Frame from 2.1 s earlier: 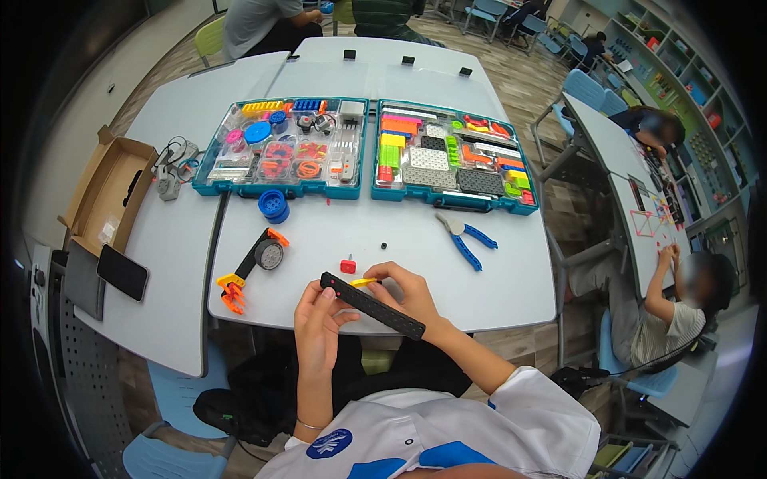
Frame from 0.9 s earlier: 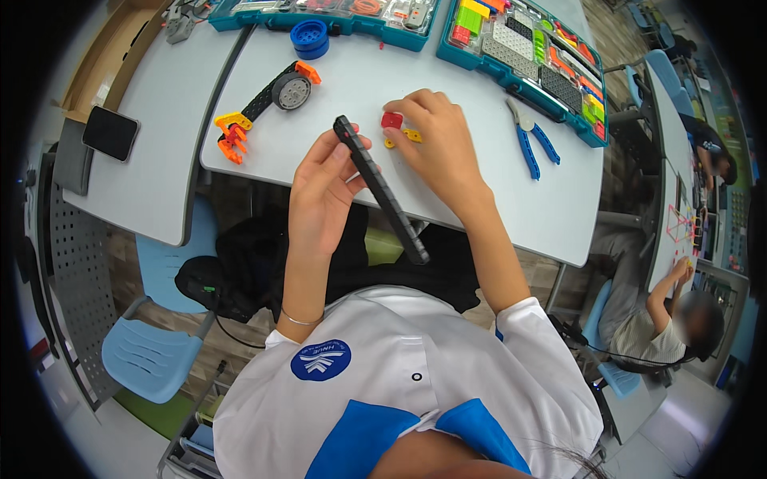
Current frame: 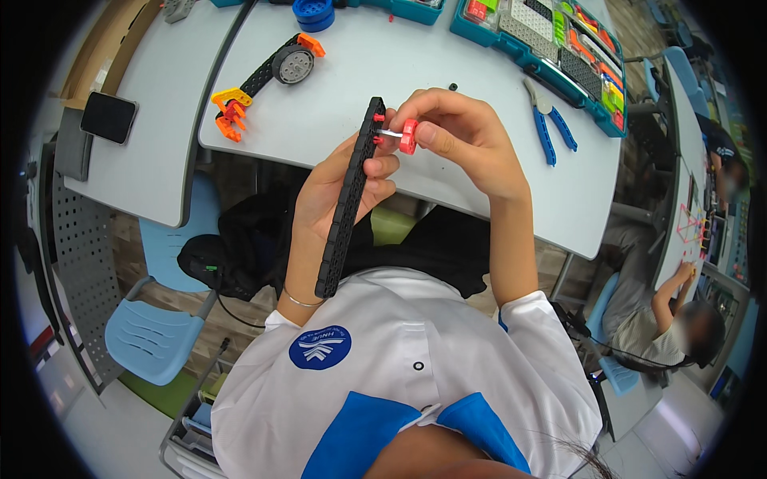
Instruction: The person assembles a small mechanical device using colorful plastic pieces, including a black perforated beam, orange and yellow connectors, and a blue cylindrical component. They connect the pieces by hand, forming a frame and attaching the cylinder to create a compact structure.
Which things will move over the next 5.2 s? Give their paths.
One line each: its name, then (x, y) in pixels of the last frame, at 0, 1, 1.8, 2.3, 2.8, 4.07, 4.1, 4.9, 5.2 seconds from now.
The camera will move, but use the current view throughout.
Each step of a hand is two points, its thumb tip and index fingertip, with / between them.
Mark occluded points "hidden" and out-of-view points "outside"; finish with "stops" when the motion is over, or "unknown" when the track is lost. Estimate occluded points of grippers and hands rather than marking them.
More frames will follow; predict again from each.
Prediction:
black perforated beam: (350, 196) (359, 203) (418, 157) (416, 141) (371, 103) (458, 164) (459, 165) (449, 152) (374, 94)
red block with metal axle: (407, 137) (410, 135) (389, 110) (392, 114) (314, 103) (423, 126) (424, 126) (410, 114) (314, 98)
small red pin: hidden hidden hidden hidden (461, 137) hidden hidden (428, 131) (328, 98)
left hand: (348, 137)/(388, 113) (355, 139)/(399, 118) (368, 126)/(363, 100) (376, 129)/(376, 107) (313, 119)/(320, 109) (412, 145)/(408, 125) (411, 145)/(408, 125) (403, 136)/(400, 121) (313, 114)/(319, 108)
right hand: (414, 134)/(395, 129) (419, 129)/(403, 123) (417, 113)/(401, 100) (398, 137)/(390, 117) (461, 124)/(463, 114) (454, 123)/(426, 128) (453, 121)/(424, 126) (456, 120)/(425, 128) (455, 123)/(453, 115)

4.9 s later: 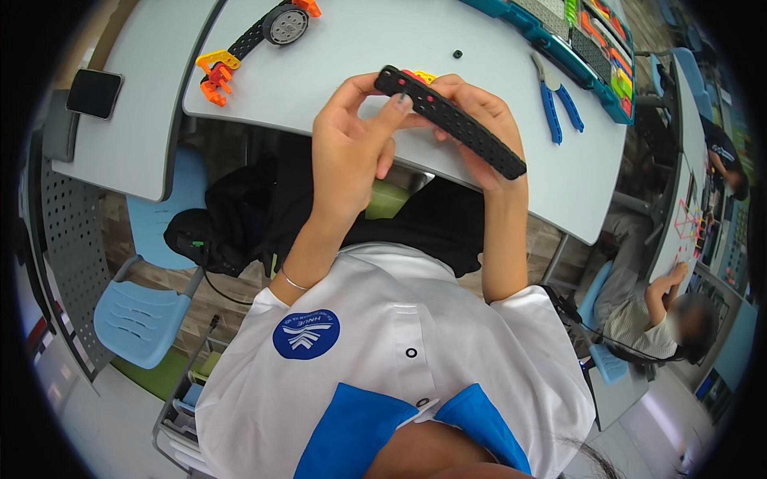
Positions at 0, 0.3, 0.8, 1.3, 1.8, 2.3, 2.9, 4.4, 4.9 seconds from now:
black perforated beam: (452, 120) (372, 55) (350, 60) (377, 72) (387, 77) (402, 84) (413, 94) stops
yellow angled connector: (423, 77) (423, 77) (423, 77) (423, 77) hidden hidden hidden (412, 49) (403, 58)
red block with metal axle: (411, 77) (306, 57) hidden hidden hidden (339, 59) (352, 61) (365, 63) (376, 66)
small red pin: (429, 98) (322, 59) (309, 64) (346, 65) (354, 67) (362, 69) (376, 75) (388, 78) (397, 83)
left hand: (402, 100)/(400, 85) (304, 74)/(312, 69) (284, 81)/(289, 75) (315, 81)/(316, 72) (325, 79)/(331, 69) (334, 76)/(342, 69) (344, 81)/(354, 73) (362, 83)/(361, 72) (375, 88)/(366, 71)
right hand: (461, 87)/(427, 93) (458, 91)/(456, 83) outside (420, 7)/(425, 2) (418, 6)/outside (374, 79)/(365, 53) (388, 86)/(379, 51) (416, 39)/(419, 40) (401, 60)/(405, 54)

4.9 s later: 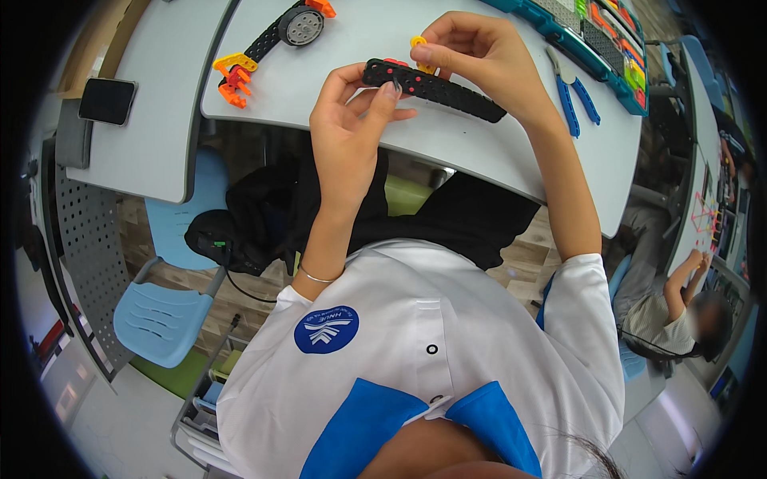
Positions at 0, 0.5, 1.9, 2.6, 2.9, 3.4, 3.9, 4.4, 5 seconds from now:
black perforated beam: (436, 90) (437, 99) (384, 101) (412, 85) (409, 74) (412, 72) (409, 73) (341, 84) (334, 87)
yellow angled connector: (422, 55) (423, 56) (360, 47) (378, 44) (376, 43) (375, 47) (373, 50) (304, 78) (304, 91)
red block with metal axle: (395, 63) (401, 65) (341, 58) (361, 57) (361, 59) (362, 64) (361, 68) (298, 93) (301, 101)
black beam assembly with gray wheel and orange connectors: (266, 42) (266, 42) (266, 42) (266, 42) (266, 42) (266, 42) (266, 42) (266, 42) (286, 40)
small red pin: (410, 90) (412, 95) (347, 87) (377, 83) (383, 80) (386, 81) (386, 84) hidden hidden
small red pin: (417, 80) (420, 84) (353, 74) (381, 71) (386, 69) (386, 70) (386, 73) hidden hidden
left hand: (396, 85)/(386, 69) (397, 88)/(389, 71) (327, 76)/(335, 64) (364, 79)/(356, 68) (368, 80)/(360, 67) (364, 84)/(358, 67) (351, 90)/(344, 79) (243, 114)/(201, 93) (277, 111)/(242, 81)
right hand: (420, 57)/(423, 51) (418, 45)/(424, 52) (486, 28)/(486, 19) (465, 54)/(463, 41) (433, 85)/(431, 75) (438, 81)/(438, 69) (437, 79)/(437, 68) (372, 78)/(369, 67) (370, 77)/(362, 66)

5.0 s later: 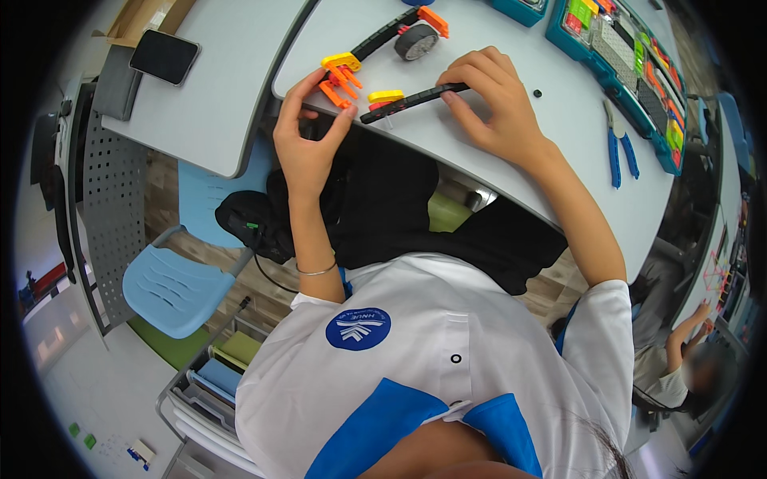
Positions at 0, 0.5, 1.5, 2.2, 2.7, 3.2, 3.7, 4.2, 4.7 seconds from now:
black perforated beam: (415, 99) (445, 115) (455, 97) (459, 92) (460, 91) (462, 91) (462, 91) (461, 103) (475, 115)
yellow angled connector: (386, 96) (418, 117) (426, 87) (426, 85) (425, 86) (428, 86) (429, 86) (437, 111) (456, 125)
red block with metal axle: (380, 105) (393, 102) (419, 97) (421, 95) (421, 96) (422, 96) (423, 96) (417, 113) (434, 123)
black beam assembly with gray wheel and orange connectors: (378, 42) (442, 61) (452, 55) (447, 54) (446, 58) (449, 57) (448, 57) (446, 61) (458, 74)
left hand: (350, 109)/(319, 71) (386, 122)/(371, 75) (399, 114)/(393, 67) (408, 109)/(390, 65) (408, 111)/(390, 69) (415, 115)/(392, 70) (416, 113)/(395, 73) (412, 126)/(394, 93) (427, 135)/(417, 111)
right hand: (450, 98)/(446, 86) (480, 114)/(478, 101) (485, 102)/(486, 88) (489, 87)/(494, 62) (480, 89)/(492, 45) (481, 88)/(496, 48) (487, 93)/(503, 50) (488, 103)/(502, 40) (489, 119)/(479, 63)

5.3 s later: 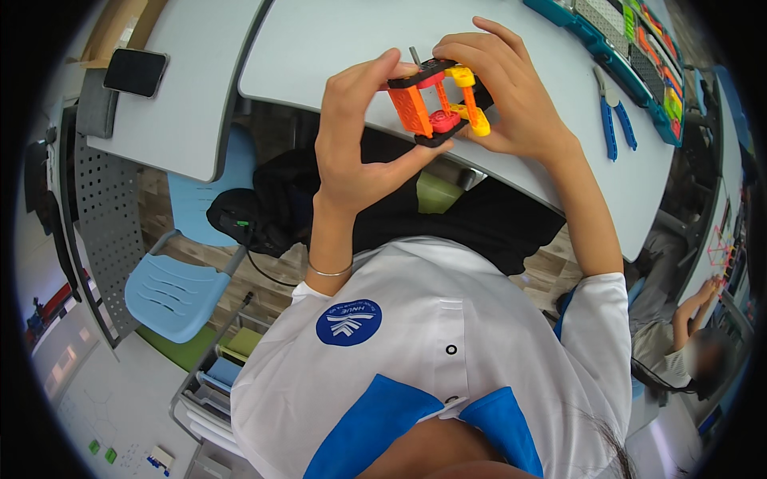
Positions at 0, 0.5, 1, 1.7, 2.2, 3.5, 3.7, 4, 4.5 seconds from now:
black perforated beam: (464, 121) (463, 135) (463, 141) (469, 113) (465, 113) (433, 98) (426, 102) (416, 104) (410, 107)
yellow angled connector: (476, 120) (479, 134) (479, 140) (458, 129) (444, 117) (382, 92) (378, 108) (357, 110) (344, 114)
red block with metal axle: (443, 121) (448, 130) (445, 135) (427, 122) (415, 116) (366, 102) hidden hidden hidden
black beam assembly with gray wheel and orange connectors: (431, 72) (447, 77) (444, 84) (431, 73) (422, 69) (425, 47) (416, 49) (405, 48) (399, 53)
left hand: (440, 136)/(404, 60) (458, 154)/(429, 71) (457, 156)/(436, 83) (426, 135)/(402, 67) (421, 128)/(392, 61) (382, 115)/(333, 53) (378, 123)/(329, 52) (362, 127)/(311, 57) (347, 132)/(299, 62)
right hand: (448, 122)/(431, 55) (445, 125)/(446, 57) (444, 133)/(444, 68) (444, 118)/(432, 58) (443, 127)/(432, 57) (469, 112)/(470, 35) (466, 112)/(468, 36) (468, 120)/(466, 34) (465, 129)/(460, 47)

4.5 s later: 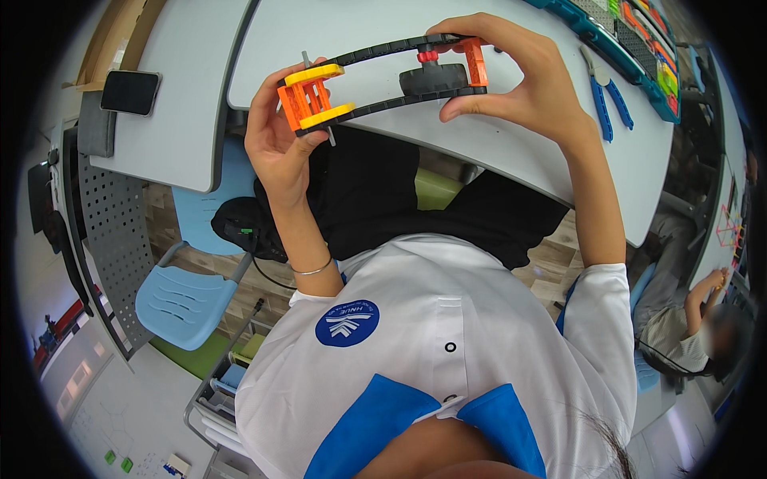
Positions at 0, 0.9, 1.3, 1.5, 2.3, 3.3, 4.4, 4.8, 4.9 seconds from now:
black perforated beam: (391, 103) (385, 73) (418, 64) (431, 52) (432, 50) (427, 51) (445, 61) stops
yellow angled connector: (326, 116) (327, 62) (384, 60) (396, 50) (399, 59) (380, 57) (411, 31) stops
red block with metal axle: hidden (317, 77) (378, 78) (392, 72) hidden hidden hidden hidden hidden
black beam assembly with gray wheel and orange connectors: (374, 51) (373, 50) (395, 34) (400, 29) (405, 21) (409, 20) (446, 36) (447, 42) (446, 43)
blue cylindrical wheel hub: hidden hidden hidden hidden hidden (392, 101) (388, 69) stops
small black bushing: (497, 49) (495, 54) (469, 48) (425, 92) (497, 18) hidden hidden hidden hidden
left hand: (331, 134)/(281, 70) (311, 86)/(301, 66) (389, 92)/(329, 67) (413, 93)/(343, 69) (397, 87)/(347, 54) (403, 117)/(399, 79) (406, 91)/(394, 45) (409, 102)/(395, 50) (409, 103)/(394, 49)
right hand: (449, 120)/(433, 38) (499, 56)/(498, 47) (471, 62)/(471, 43) (430, 101)/(428, 85) (495, 29)/(498, 15) (454, 75)/(457, 64) (466, 81)/(467, 78) stops

